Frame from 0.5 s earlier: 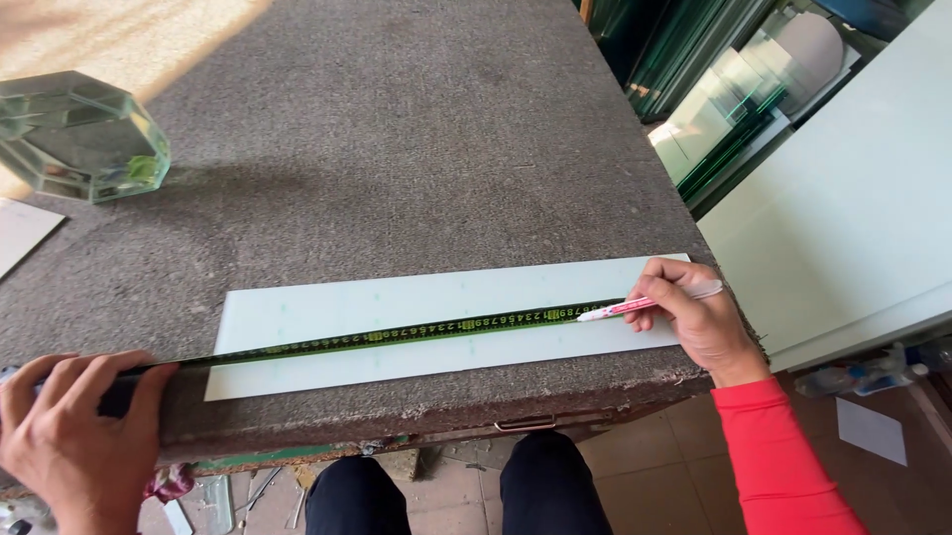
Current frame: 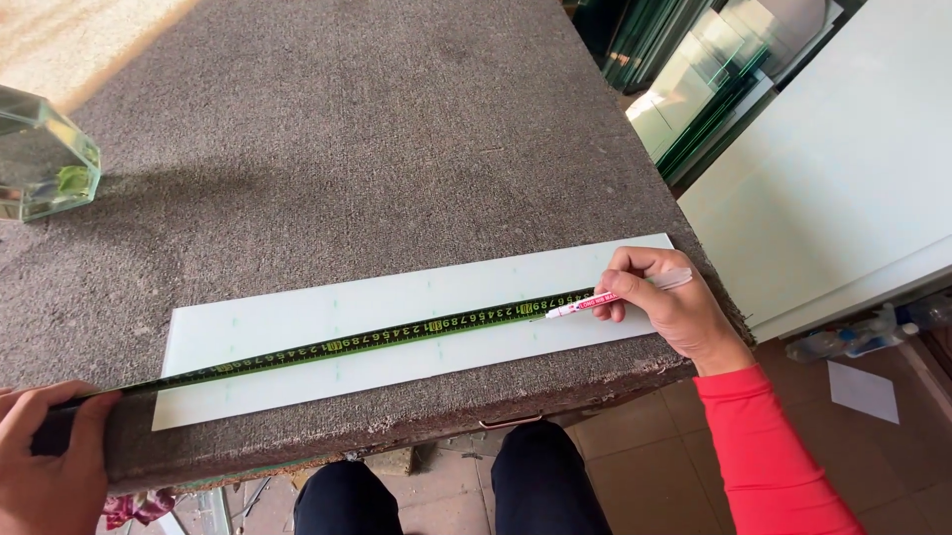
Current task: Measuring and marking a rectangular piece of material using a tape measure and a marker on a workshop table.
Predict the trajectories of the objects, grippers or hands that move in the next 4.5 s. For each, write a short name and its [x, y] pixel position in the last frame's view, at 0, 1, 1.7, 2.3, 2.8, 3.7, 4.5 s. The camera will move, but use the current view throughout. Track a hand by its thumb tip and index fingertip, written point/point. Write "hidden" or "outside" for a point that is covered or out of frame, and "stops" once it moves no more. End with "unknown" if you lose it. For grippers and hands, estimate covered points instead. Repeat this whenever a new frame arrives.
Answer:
black and green tape measure: [335, 346] [369, 339] [358, 345] [365, 348] [359, 348] [353, 350] [369, 343]
white and red marker pen: [610, 297] [620, 293] [633, 278] [626, 277] [627, 277] [631, 273] [649, 265]
left hand: [102, 393]/[96, 393] [112, 385]/[89, 395] stops
right hand: [603, 279]/[605, 301] [617, 269]/[614, 303] [636, 254]/[625, 280] [633, 252]/[625, 276] [637, 250]/[629, 275] [644, 246]/[635, 270] [667, 232]/[651, 270]

